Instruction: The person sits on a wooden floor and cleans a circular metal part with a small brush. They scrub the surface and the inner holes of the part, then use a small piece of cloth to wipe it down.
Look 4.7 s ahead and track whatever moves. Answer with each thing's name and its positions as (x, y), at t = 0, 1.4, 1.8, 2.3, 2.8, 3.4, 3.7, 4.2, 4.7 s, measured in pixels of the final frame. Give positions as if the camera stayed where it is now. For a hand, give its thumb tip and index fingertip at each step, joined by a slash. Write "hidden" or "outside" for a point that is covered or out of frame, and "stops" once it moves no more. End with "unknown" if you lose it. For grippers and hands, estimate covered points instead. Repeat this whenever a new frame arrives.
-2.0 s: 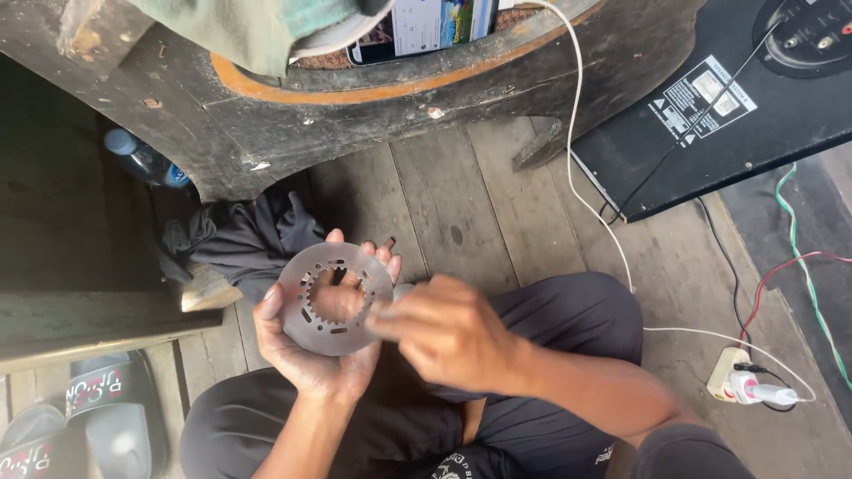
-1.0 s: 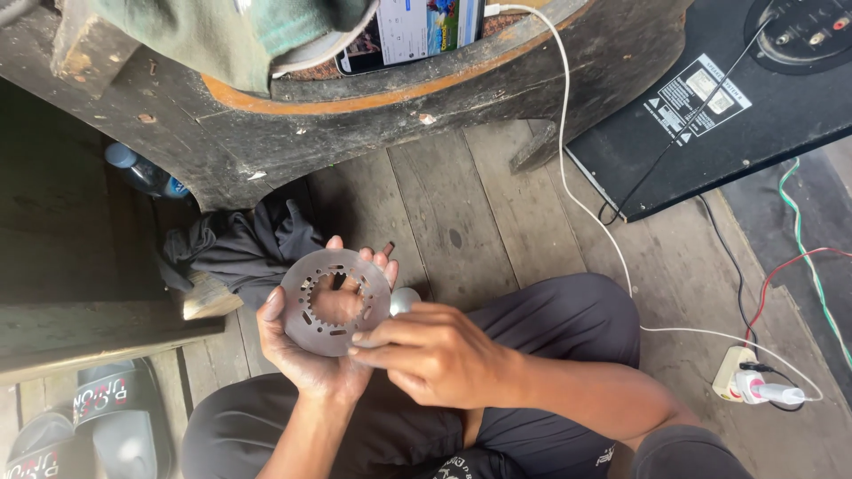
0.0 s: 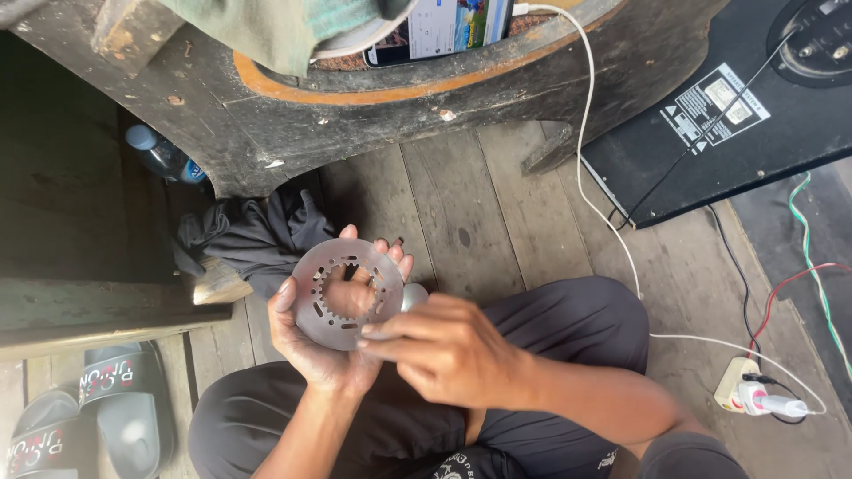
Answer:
small folded gray sandpaper piece: (367, 337) (379, 302) (372, 314) (372, 315) (382, 286) hidden hidden hidden hidden
right hand: (389, 344)/(364, 347) (405, 324)/(375, 313) (400, 327)/(372, 323) (401, 330)/(370, 325) (415, 299)/(379, 294) (407, 314)/(368, 292) (411, 311)/(368, 287) (395, 336)/(361, 310) (399, 326)/(366, 298)

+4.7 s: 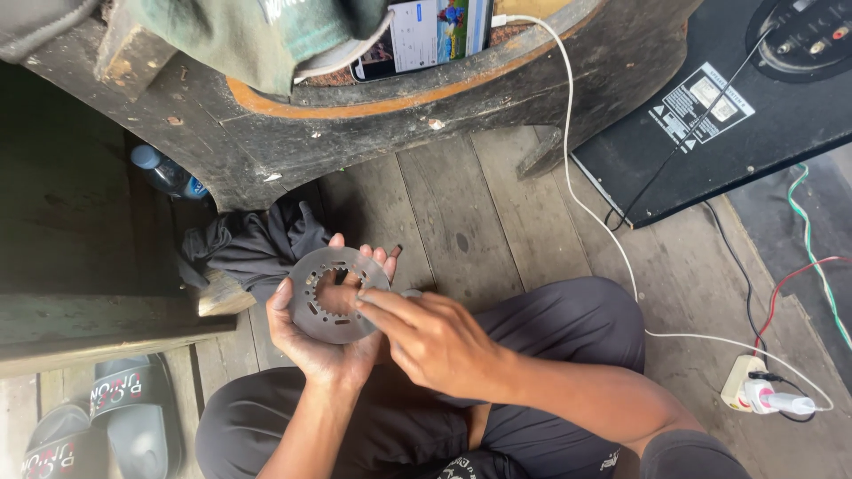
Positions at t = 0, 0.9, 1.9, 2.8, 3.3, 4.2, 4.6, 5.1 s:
round metal clutch plate with toothed hole: (338, 294) (339, 292) (327, 299) (335, 300) (320, 302) (329, 303) stops
small folded gray sandpaper piece: hidden (355, 303) (374, 292) (379, 309) (396, 320) (433, 285) (444, 288) (455, 291)
left hand: (284, 287)/(339, 242) (277, 289)/(335, 231) (271, 299)/(331, 240) (285, 290)/(342, 239) (262, 301)/(325, 236) (279, 306)/(340, 236) stops
right hand: (393, 332)/(360, 305) (378, 335)/(347, 317) (397, 298)/(372, 298) (400, 300)/(380, 316) (403, 314)/(399, 320) (441, 287)/(440, 280) (456, 294)/(455, 286) (474, 302)/(468, 291)

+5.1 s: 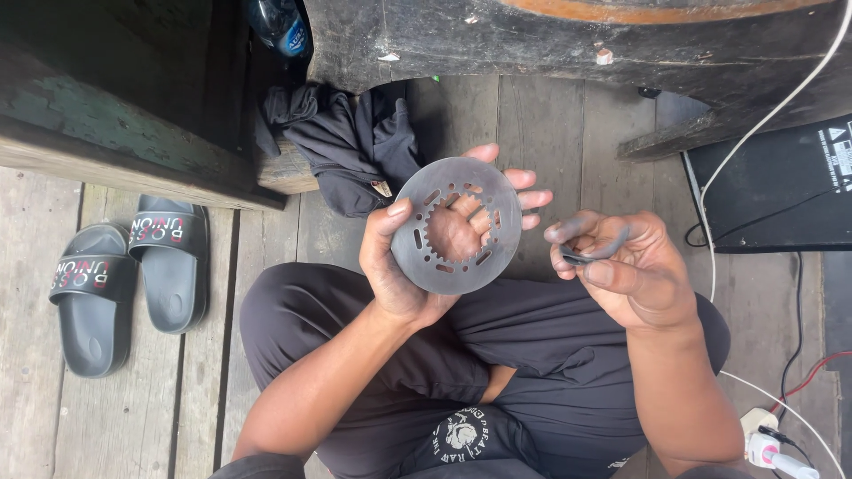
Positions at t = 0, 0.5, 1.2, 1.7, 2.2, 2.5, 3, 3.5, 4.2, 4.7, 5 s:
small folded gray sandpaper piece: (574, 255) (577, 250) (569, 265) (582, 262) (569, 267) (560, 265) (557, 290) (565, 313) (525, 248) (488, 247) (484, 243)
left hand: (406, 203)/(494, 154) (400, 206)/(486, 155) (400, 202)/(485, 153) (399, 203)/(485, 153) (398, 203)/(485, 154) (404, 202)/(489, 155) (410, 204)/(493, 158) (413, 206)/(497, 158) (415, 207)/(501, 160) (396, 194)/(478, 152) (395, 193)/(471, 152)
right hand: (590, 275)/(594, 261) (598, 256)/(590, 245) (573, 266)/(577, 253) (578, 265)/(582, 243) (565, 265)/(585, 255) (558, 265)/(582, 262) (564, 287)/(580, 303) (587, 317)/(603, 319) (536, 264)/(536, 264) (507, 266)/(499, 258) (498, 259)/(490, 246)

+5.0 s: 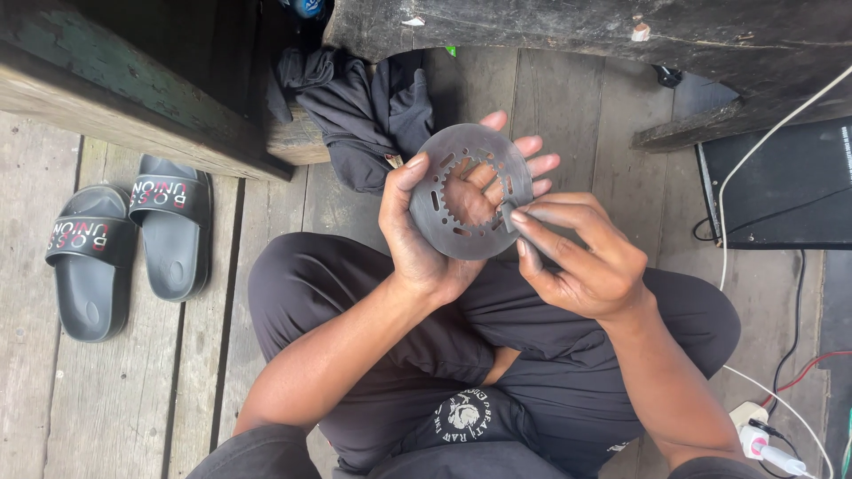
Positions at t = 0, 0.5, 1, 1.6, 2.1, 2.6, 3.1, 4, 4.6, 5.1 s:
round metal clutch plate with toothed hole: (471, 192) (468, 192) (472, 197) (470, 201) (466, 200) (472, 201) (476, 201) (489, 188) stops
small folded gray sandpaper piece: (510, 217) (511, 208) (512, 228) (510, 231) (504, 224) (504, 221) (522, 218) (596, 230) (559, 220) (535, 225)
left hand: (424, 158)/(503, 121) (423, 155)/(498, 124) (420, 160)/(496, 129) (420, 160)/(498, 142) (420, 159)/(491, 145) (428, 164)/(496, 148) (429, 169)/(500, 153) (432, 152)/(512, 107) (430, 157)/(514, 100) (433, 168)/(517, 107)
right hand: (524, 234)/(517, 220) (509, 235)/(511, 224) (512, 240)/(516, 237) (511, 248)/(510, 240) (512, 241)/(508, 231) (524, 232)/(509, 227) (535, 234)/(519, 228) (586, 242)/(599, 227) (549, 237)/(564, 214) (521, 240)/(519, 220)

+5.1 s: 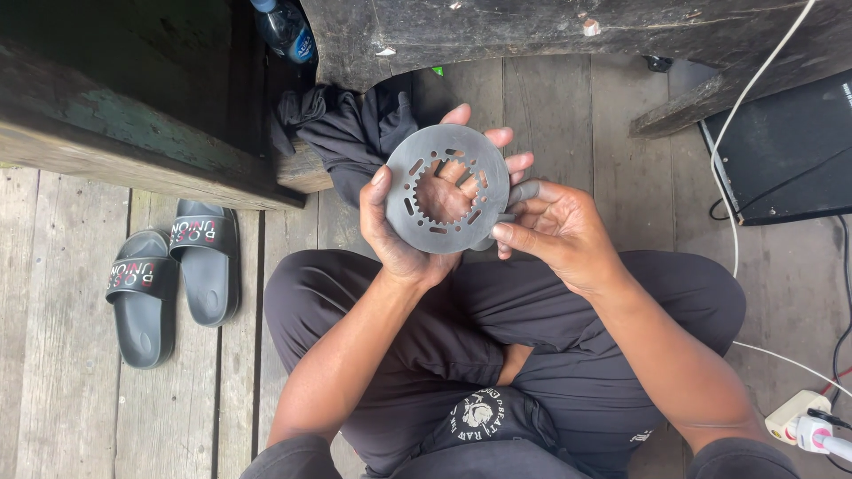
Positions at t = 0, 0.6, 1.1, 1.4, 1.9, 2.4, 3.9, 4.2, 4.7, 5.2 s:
round metal clutch plate with toothed hole: (446, 189) (452, 203) (451, 210) (443, 204) (446, 215) (442, 217) (429, 209) (428, 208) (427, 211) (437, 220)
small folded gray sandpaper piece: (506, 217) (504, 221) (502, 221) (496, 214) (499, 216) (496, 215) (480, 223) (484, 232) (487, 225) (489, 219)
left hand: (388, 174)/(467, 113) (395, 196)/(481, 136) (395, 212)/(478, 147) (388, 199)/(466, 135) (401, 228)/(478, 151) (388, 222)/(466, 152) (369, 210)/(436, 137) (365, 204)/(441, 135) (365, 210)/(441, 141) (384, 233)/(452, 153)
right hand: (494, 233)/(492, 215) (491, 236)/(482, 217) (488, 233)/(484, 224) (483, 225)/(476, 219) (484, 226)/(482, 238) (485, 227)/(475, 220) (470, 236)/(462, 213) (470, 244)/(463, 229) (475, 236)/(460, 219) (479, 229)/(473, 229)

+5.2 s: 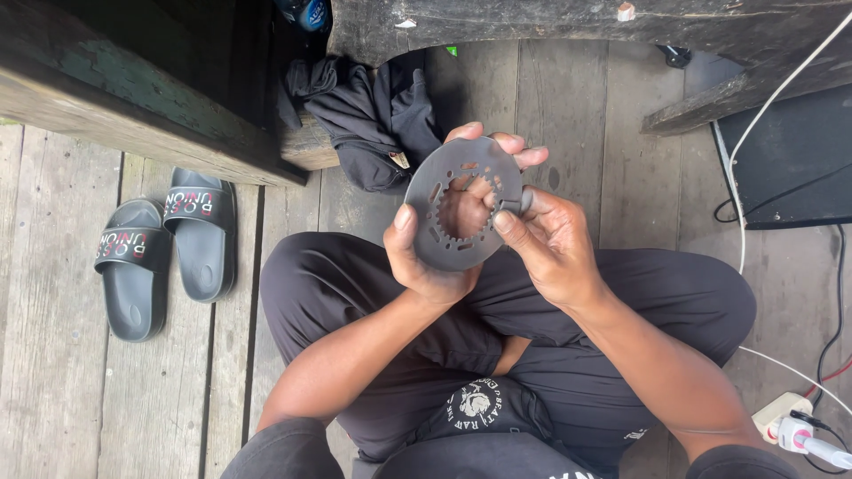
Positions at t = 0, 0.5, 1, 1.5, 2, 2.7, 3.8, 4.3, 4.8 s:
round metal clutch plate with toothed hole: (463, 204) (456, 190) (476, 209) (464, 194) (454, 182) (439, 177) (463, 191) (448, 183) (469, 197)
left hand: (408, 213)/(483, 134) (391, 175)/(477, 118) (419, 221)/(488, 140) (402, 180)/(482, 121) (392, 165)/(473, 106) (381, 157)/(454, 101) (409, 200)/(476, 115) (389, 179)/(458, 103) (416, 198)/(492, 127)
right hand: (499, 216)/(491, 216) (498, 234)/(488, 238) (489, 227)/(474, 211) (490, 220)/(483, 229) (502, 224)/(487, 229) (514, 203)/(492, 177) (488, 218)/(484, 205) (504, 213)/(502, 203) (491, 222)/(487, 223)

